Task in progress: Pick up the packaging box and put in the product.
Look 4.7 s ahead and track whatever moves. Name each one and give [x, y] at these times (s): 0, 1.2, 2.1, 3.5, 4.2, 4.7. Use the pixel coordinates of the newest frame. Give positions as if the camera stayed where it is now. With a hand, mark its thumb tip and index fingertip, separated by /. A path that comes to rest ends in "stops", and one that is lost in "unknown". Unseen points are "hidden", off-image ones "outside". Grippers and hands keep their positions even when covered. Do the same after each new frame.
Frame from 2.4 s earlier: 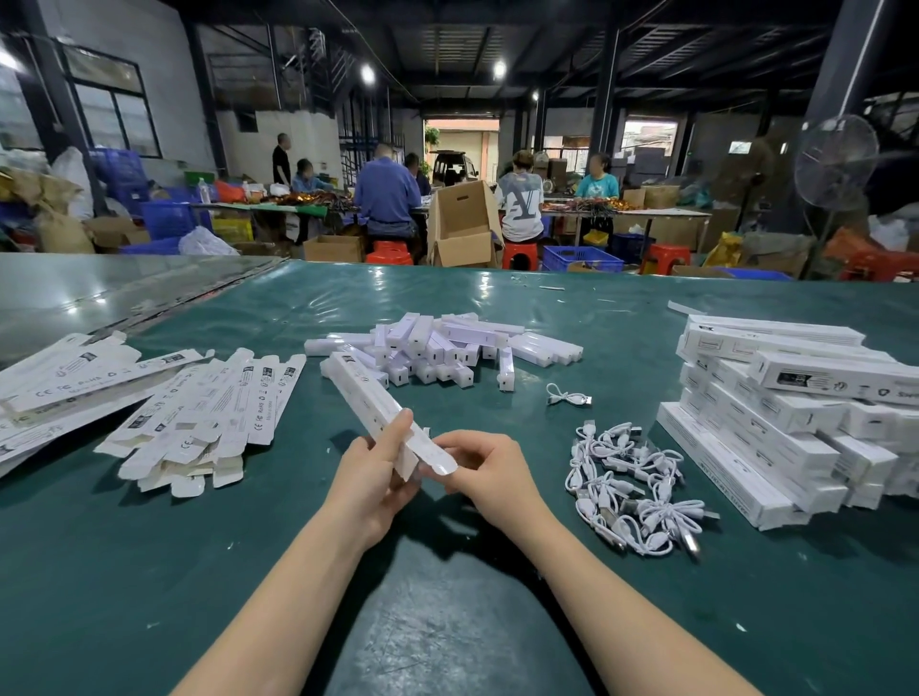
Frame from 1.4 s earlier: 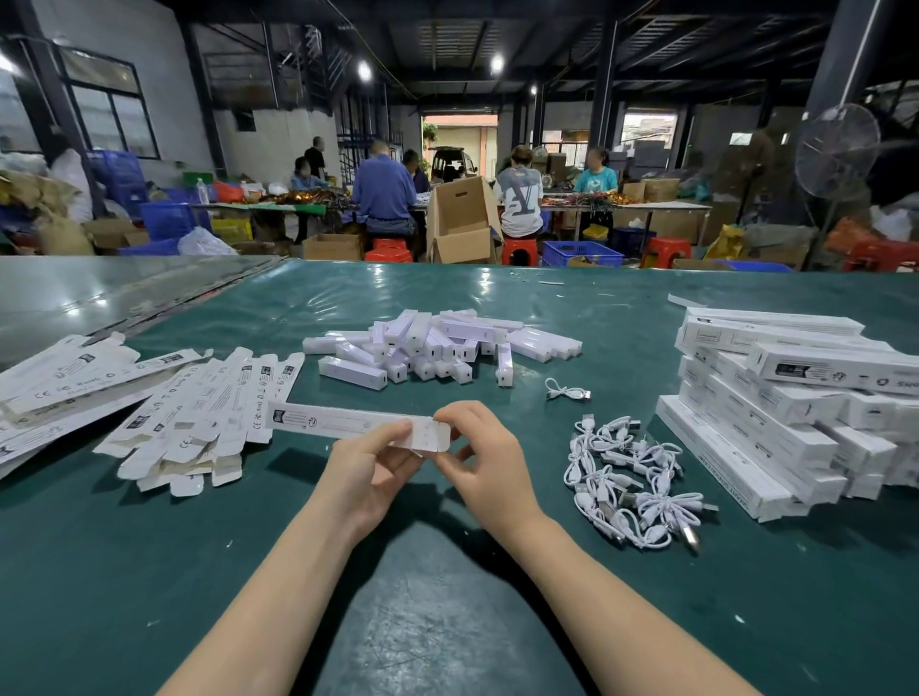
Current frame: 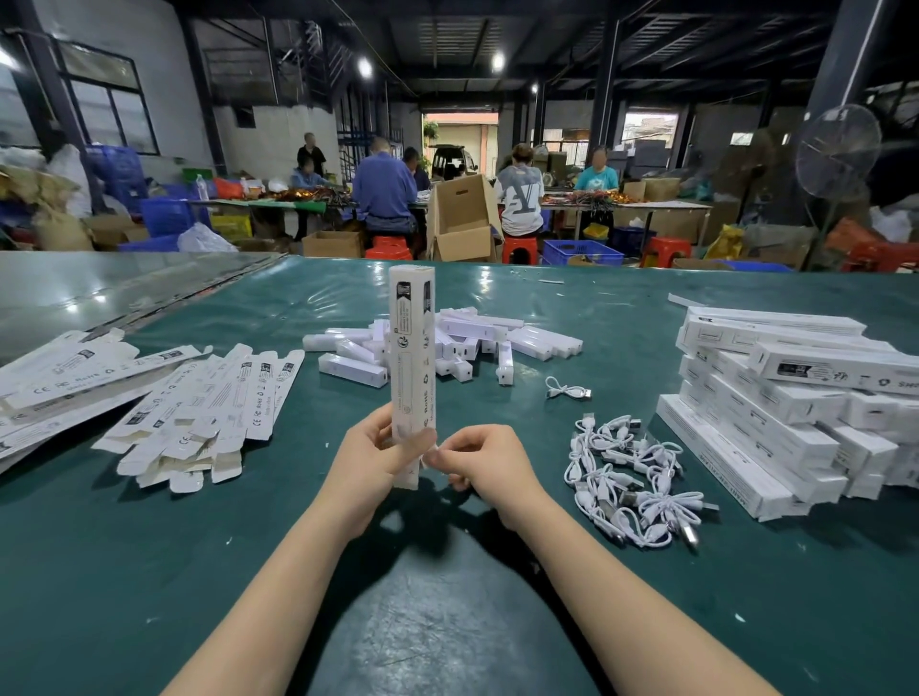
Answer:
white printed packaging box: [412, 370] [395, 400] [422, 413] [363, 410] [360, 412] [370, 414]
coiled white USB cable: [580, 451] [580, 451] [580, 451] [515, 458] [501, 422] [488, 388]
left hand: [434, 429]/[433, 406] [413, 403]/[427, 433] [450, 409]/[496, 438] [343, 387]/[373, 404] [341, 392]/[364, 406] [351, 393]/[371, 407]
right hand: [420, 452]/[436, 464] [414, 441]/[429, 417] [444, 429]/[442, 416] [515, 449]/[503, 451] [495, 444]/[503, 447] [451, 398]/[477, 375]

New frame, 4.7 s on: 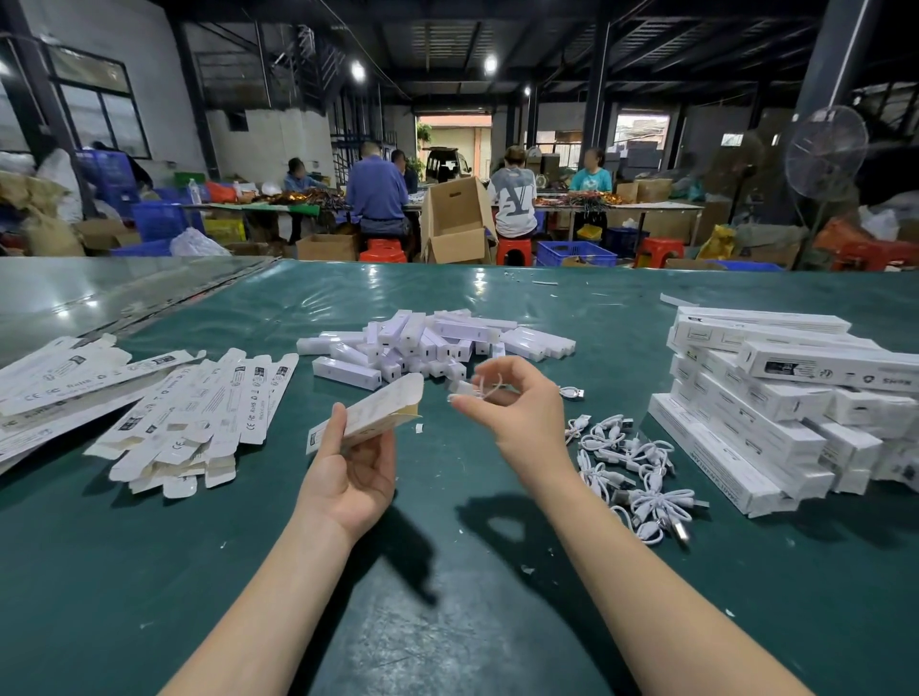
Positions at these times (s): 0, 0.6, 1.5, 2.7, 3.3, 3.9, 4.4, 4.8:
white printed packaging box: [365, 416] [368, 416] [346, 424] [349, 424] [346, 432] [367, 419] [356, 434] [347, 431]
coiled white USB cable: [481, 389] [464, 381] [441, 413] [445, 421] hidden hidden hidden hidden
left hand: [346, 395]/[366, 409] [351, 396]/[362, 406] [332, 398]/[337, 409] [337, 400]/[342, 410] [335, 407]/[347, 418] [367, 395]/[373, 403] [369, 401]/[366, 416] [373, 386]/[375, 402]
right hand: [445, 399]/[471, 376] [436, 392]/[473, 363] [408, 417]/[415, 407] [408, 418]/[433, 417] [401, 420]/[389, 401] [443, 431]/[443, 412] [432, 430]/[426, 417] [439, 427]/[424, 428]

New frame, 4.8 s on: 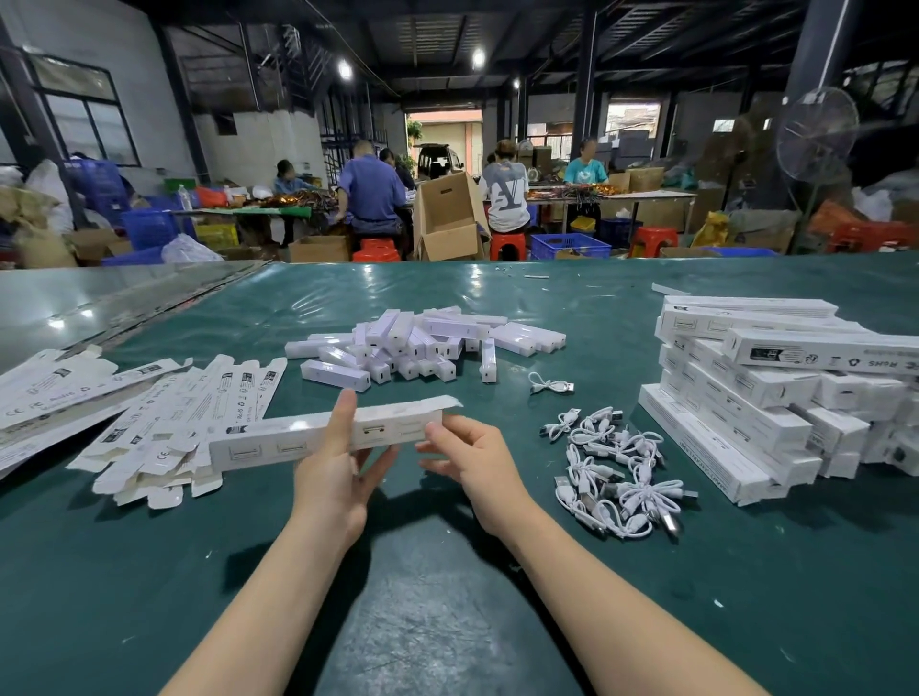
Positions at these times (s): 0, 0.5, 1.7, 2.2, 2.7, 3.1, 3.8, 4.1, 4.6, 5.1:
white printed packaging box: [330, 435] [337, 426] [317, 416] [339, 405] [331, 415] [332, 417] [323, 428] [286, 439] stops
left hand: [355, 388]/[359, 404] [389, 411]/[386, 411] [384, 395]/[383, 435] [378, 403]/[399, 417] [385, 405]/[396, 419] [383, 406]/[392, 417] [387, 407]/[380, 406] [356, 405]/[350, 405] stops
right hand: [424, 427]/[409, 428] [436, 411]/[418, 420] [399, 472]/[382, 458] [426, 450]/[429, 447] [420, 429]/[430, 427] [426, 432]/[440, 428] [431, 434]/[415, 408] [401, 440]/[394, 397] [377, 480]/[381, 388] [379, 481]/[385, 386]

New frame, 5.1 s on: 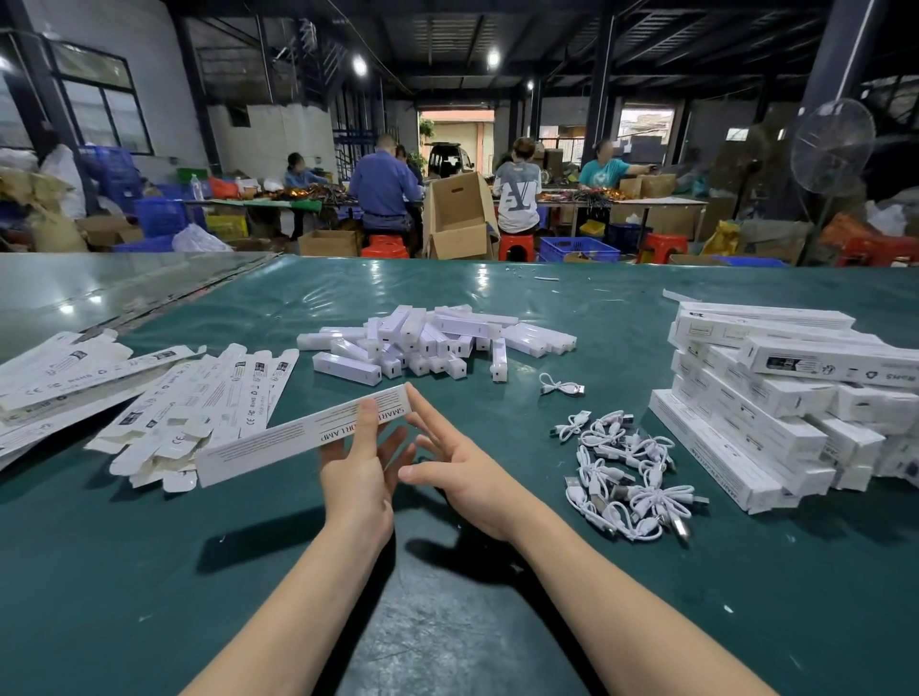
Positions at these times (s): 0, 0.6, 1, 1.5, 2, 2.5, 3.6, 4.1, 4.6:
white printed packaging box: [304, 435] [301, 441] [302, 438] [375, 405] [517, 321] [768, 304] [817, 337] stops
white printed packaging box: [279, 383] [279, 383] [279, 383] [279, 383] [279, 383] [279, 383] [279, 383] [274, 391] [298, 412]
left hand: [368, 397]/[366, 403] [376, 402]/[380, 416] [385, 409]/[382, 421] [415, 409]/[413, 433] [412, 411]/[420, 423] [421, 423]/[428, 440] [397, 438]/[406, 435] [309, 457]/[280, 448] [282, 457]/[288, 459]
right hand: [392, 475]/[401, 380] [376, 496]/[381, 397] [406, 484]/[385, 400] [416, 447]/[421, 447] [503, 365]/[502, 368] [688, 318]/[695, 315] [605, 340]/[604, 324] [468, 458]/[455, 455] [467, 458]/[453, 460]

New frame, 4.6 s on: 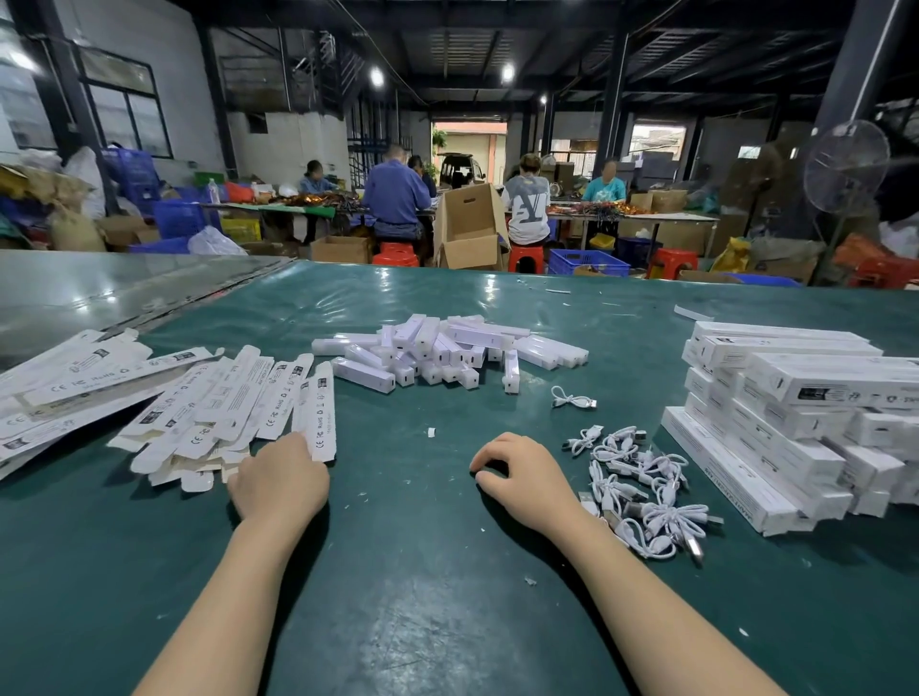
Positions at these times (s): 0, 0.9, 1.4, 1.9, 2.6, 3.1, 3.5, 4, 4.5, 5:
white printed packaging box: [316, 416] [536, 415] [536, 414] [545, 414] [550, 412] [545, 411] [543, 413] [542, 413] [549, 409] [561, 413]
left hand: [297, 460]/[302, 463] [440, 464]/[456, 456] [455, 479]/[457, 466] [465, 476]/[472, 474] [464, 448]/[456, 424] [439, 429]/[437, 435] [440, 425]/[438, 434] [438, 419]/[436, 427] [465, 419]/[466, 415] [496, 480]/[489, 384]
right hand: [480, 468]/[465, 470] [500, 416]/[504, 414] [497, 423]/[505, 412] [506, 419]/[506, 414] [505, 410]/[497, 419] [508, 408]/[480, 423] [505, 413]/[475, 426] [508, 412]/[476, 423] [520, 401]/[479, 413] [535, 396]/[496, 402]

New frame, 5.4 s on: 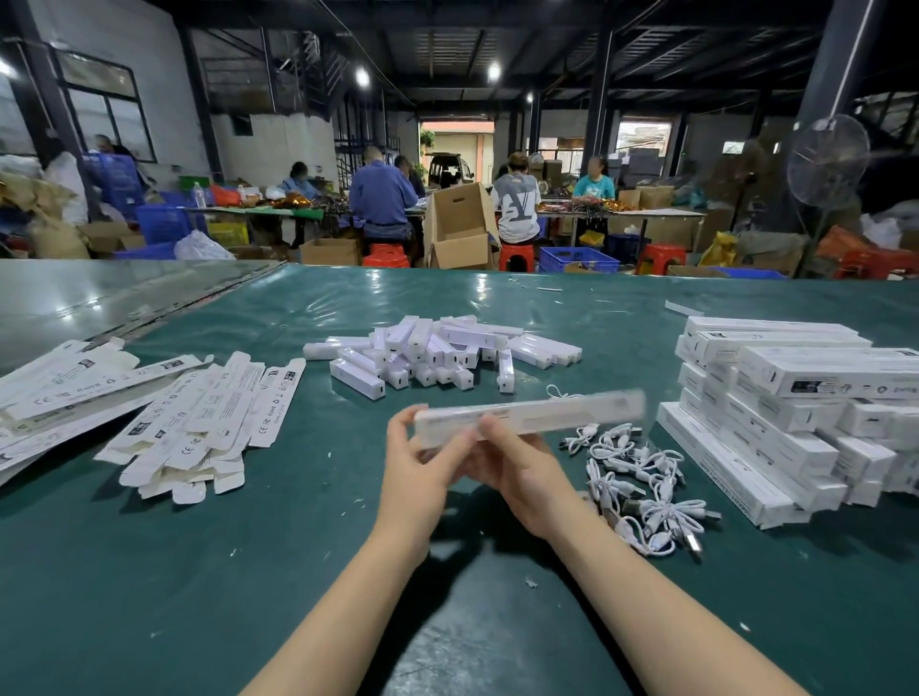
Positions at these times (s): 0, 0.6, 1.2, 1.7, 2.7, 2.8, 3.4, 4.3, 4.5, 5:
white printed packaging box: [528, 416] [338, 418] [351, 421] [362, 423] [327, 398] [341, 421] [365, 433] [368, 437] [368, 440] [377, 433]
white rectangular light bar: [505, 370] [505, 370] [504, 367] [480, 430] [443, 428] [446, 428] [471, 433] hidden hidden hidden
left hand: [466, 430]/[442, 403] [377, 407]/[377, 409] [363, 402]/[389, 420] [380, 404]/[412, 409] [384, 415]/[381, 402] [397, 422]/[394, 407] [426, 436]/[431, 424] [438, 433]/[458, 418] [435, 433]/[452, 422] [433, 425]/[464, 419]
right hand: [480, 417]/[450, 422] [472, 420]/[465, 413] [469, 395]/[494, 375] [503, 409]/[514, 402] [470, 452]/[479, 425] [467, 452]/[485, 422] [473, 443]/[480, 400] [475, 429]/[485, 422] [467, 436]/[469, 431] [455, 483]/[423, 448]

